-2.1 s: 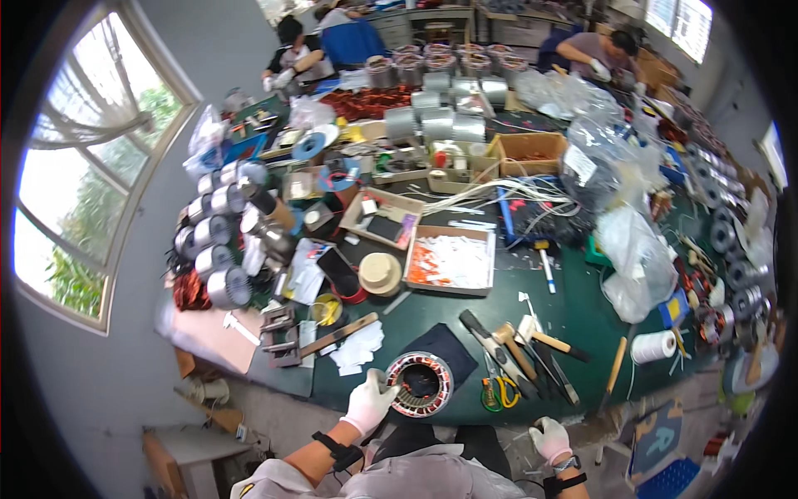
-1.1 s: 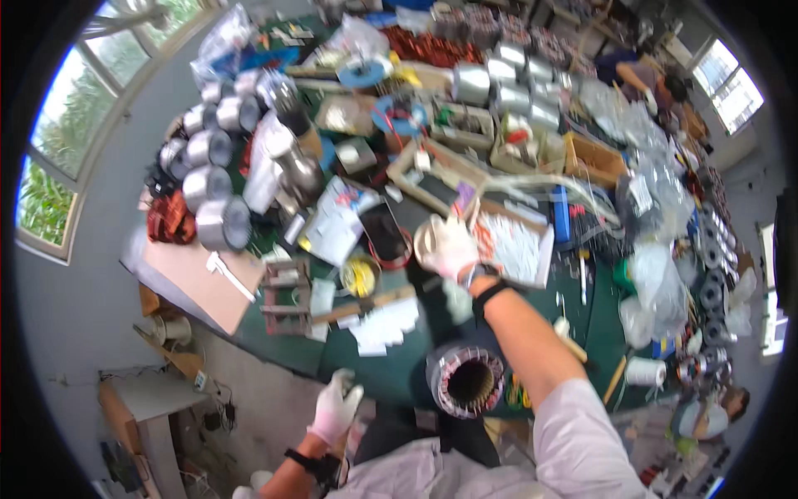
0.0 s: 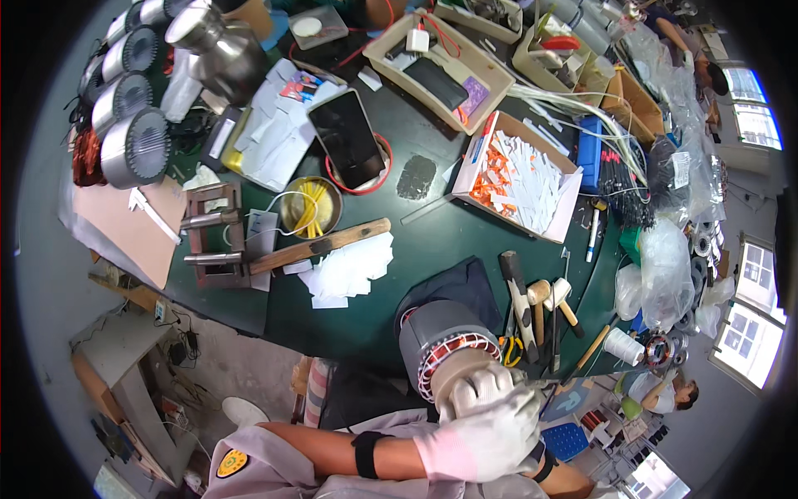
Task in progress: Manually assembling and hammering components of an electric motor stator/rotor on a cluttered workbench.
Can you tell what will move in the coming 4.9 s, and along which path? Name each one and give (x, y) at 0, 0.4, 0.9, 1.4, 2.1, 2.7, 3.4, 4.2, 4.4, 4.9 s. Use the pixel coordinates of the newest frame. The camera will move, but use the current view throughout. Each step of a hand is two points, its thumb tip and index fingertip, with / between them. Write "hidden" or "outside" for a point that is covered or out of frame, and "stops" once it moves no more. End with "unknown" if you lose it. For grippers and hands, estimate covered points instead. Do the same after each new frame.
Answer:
motor stator with copper windings: (445, 342) (445, 342) (445, 342) (445, 342) (447, 327) (452, 324) (473, 329) (486, 335) (481, 336) (491, 338)
beige round shaping plug: (465, 378) (469, 394) (468, 392) (467, 371) (465, 360) (463, 353) (491, 351) (495, 354) (483, 359) (489, 364)
flat bar with white wrap and black ends: (519, 303) (519, 303) (519, 303) (519, 303) (514, 306) (487, 307) (482, 320) (500, 301) (475, 324) (511, 298)
left hand: (513, 452)/(530, 421) (507, 456)/(522, 431) (486, 448)/(502, 424) (493, 431)/(513, 410) (476, 404)/(493, 388) (464, 411)/(484, 397) (484, 394)/(509, 376) (491, 394)/(506, 382) (481, 410)/(495, 397) (485, 408)/(503, 394)
right hand: (460, 377)/(470, 348) (465, 354)/(470, 334) (469, 349)/(466, 341) (509, 378)/(518, 361) (521, 360)/(533, 339) (516, 357)/(521, 343) (515, 359)/(522, 342) (525, 352)/(525, 338) (504, 376)/(504, 362) (507, 374)/(512, 360)

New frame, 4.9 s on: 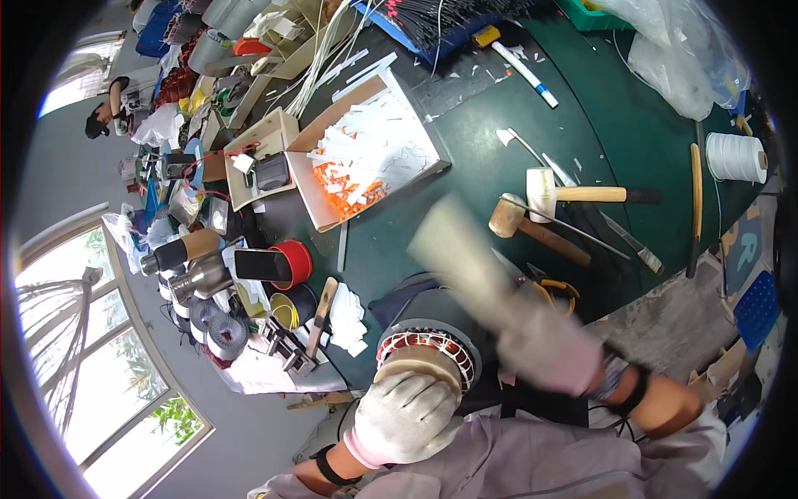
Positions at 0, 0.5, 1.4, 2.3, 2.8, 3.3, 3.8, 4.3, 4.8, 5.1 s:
motor stator with copper windings: (431, 333) (424, 346) (411, 357) (399, 348) (400, 340) (390, 337) (396, 357) stops
beige round shaping plug: (419, 368) (415, 376) (403, 378) (390, 370) (389, 364) (383, 364) (302, 427) (307, 363) (336, 280) (335, 278)
flat bar with white wrap and black ends: (464, 262) (439, 301) (405, 331) (407, 328) (408, 321) (439, 294) (470, 300) (470, 284) (489, 232) (493, 237)
left hand: (445, 413)/(448, 398) (449, 429)/(453, 407) (432, 429)/(432, 405) (420, 413)/(419, 397) (412, 402)/(411, 388) (413, 404)/(406, 386) (344, 443)/(275, 418) (326, 366)/(288, 345) (356, 287)/(324, 257) (353, 290)/(323, 258)
right hand: (501, 356)/(508, 332) (517, 330)/(525, 309) (488, 353)/(496, 333) (486, 352)/(489, 331) (483, 354)/(486, 331) (499, 351)/(513, 324) (521, 367)/(538, 332) (528, 333)/(539, 317) (553, 295)/(553, 276) (590, 323)/(592, 309)

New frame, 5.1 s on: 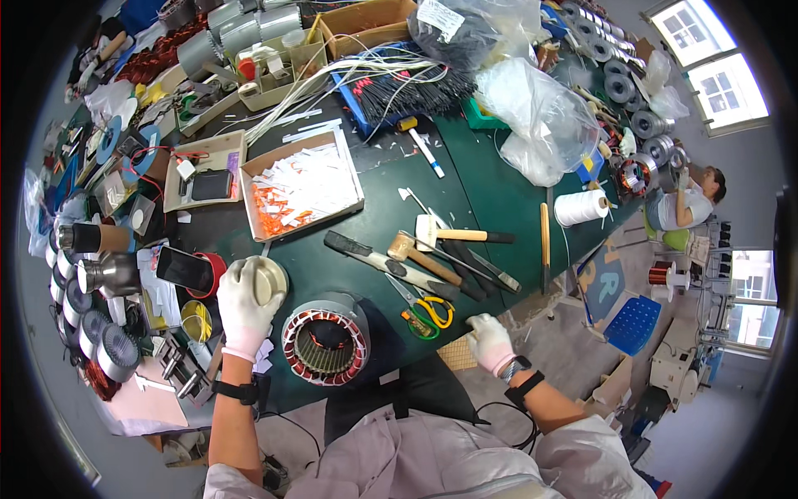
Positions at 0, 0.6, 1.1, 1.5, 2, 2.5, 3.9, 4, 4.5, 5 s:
motor stator with copper windings: (327, 341) (332, 340) (328, 338) (325, 340) (329, 336) (330, 335) (337, 363) (337, 363) (348, 363) (356, 357)
scissors with green and yellow handles: (424, 308) (426, 298) (395, 321) (371, 341) (390, 330) (407, 328) (394, 372) (400, 371) (426, 377) (415, 362)
left hand: (275, 298)/(257, 263) (307, 338)/(297, 316) (317, 343)/(298, 320) (319, 347)/(301, 322) (310, 347)/(300, 320) (306, 341)/(303, 314) (312, 356)/(302, 343) (313, 358)/(302, 345) (327, 363)/(310, 349) (330, 350)/(321, 342)
right hand: (470, 334)/(470, 323) (435, 313)/(430, 292) (421, 338)/(417, 312) (397, 352)/(398, 327) (403, 355)/(399, 323) (412, 354)/(410, 326) (400, 389)/(407, 361) (404, 387)/(412, 358) (423, 392)/(433, 365) (414, 380)/(417, 352)

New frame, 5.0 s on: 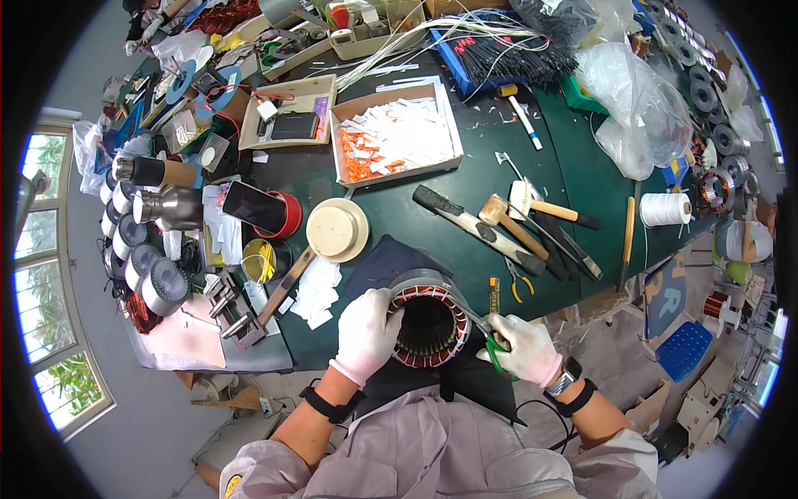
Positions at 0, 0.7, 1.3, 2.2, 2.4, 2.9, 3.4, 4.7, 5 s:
motor stator with copper windings: (426, 321) (422, 323) (425, 310) (426, 299) (426, 299) (432, 298) (429, 292) (461, 305) (396, 307)
scissors with green and yellow handles: (489, 336) (484, 328) (513, 315) (520, 252) (544, 220) (557, 219) stops
left hand: (399, 310)/(391, 299) (387, 311)/(381, 302) (392, 318)/(376, 300) (386, 308)/(370, 295) (372, 323)/(360, 311) (410, 308)/(390, 290) (378, 317)/(371, 306) (436, 319)/(426, 316) (432, 334)/(416, 330)
right hand: (480, 356)/(490, 326) (478, 348)/(488, 321) (504, 333)/(517, 312) (521, 266)/(530, 245) (541, 242)/(550, 213) (453, 277)/(466, 265) (409, 343)/(425, 336) (503, 341)/(498, 318) (442, 339)/(439, 326)

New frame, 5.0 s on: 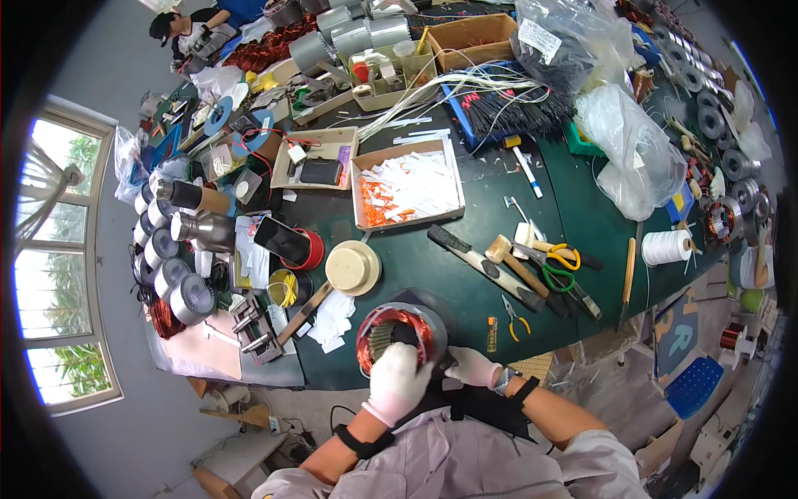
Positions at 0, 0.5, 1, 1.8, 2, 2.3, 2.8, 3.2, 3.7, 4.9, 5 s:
motor stator with copper windings: (399, 338) (412, 339) (417, 333) (409, 339) (410, 340) (416, 336) stops
left hand: (429, 364)/(415, 359) (449, 357)/(435, 356) (424, 346)/(432, 332) (321, 365)/(329, 356) (246, 355)/(236, 338) (405, 320)/(394, 292) (206, 344)/(216, 343) (383, 367)/(374, 359) (387, 368)/(378, 356) (415, 387)/(415, 381) (414, 384)/(414, 379)
right hand: (442, 372)/(442, 360) (465, 381)/(465, 373) (471, 391)/(474, 383) (418, 346)/(422, 314) (423, 337)/(420, 314) (447, 297)/(446, 312) (652, 277)/(637, 296) (426, 382)/(430, 372) (400, 357)/(387, 336) (500, 376)/(498, 375) (497, 371)/(495, 370)

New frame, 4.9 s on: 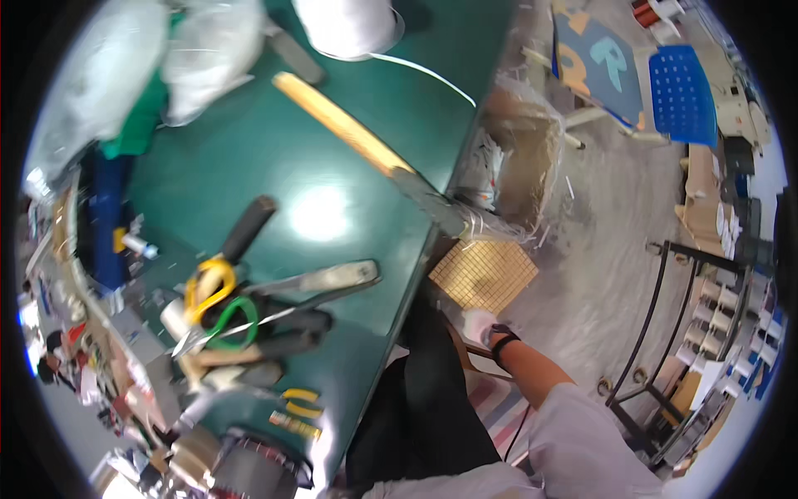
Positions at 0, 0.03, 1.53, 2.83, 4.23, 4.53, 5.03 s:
woven bamboo seat mat: (484, 274) (483, 275) (517, 294) (510, 425) outside stops
brown wooden mallet: (218, 358) (218, 358) (218, 358) (218, 358) (218, 358) (253, 303) (130, 349)
left hand: (350, 472)/(350, 463) (351, 466)/(351, 457) outside outside outside outside (316, 491)/(261, 490)
right hand: (465, 322)/(465, 319) (459, 316)/(459, 315) (536, 347)/(536, 343) (504, 401)/(507, 382) (215, 333)/(233, 334) (320, 306)/(312, 297) (208, 404)/(203, 385)

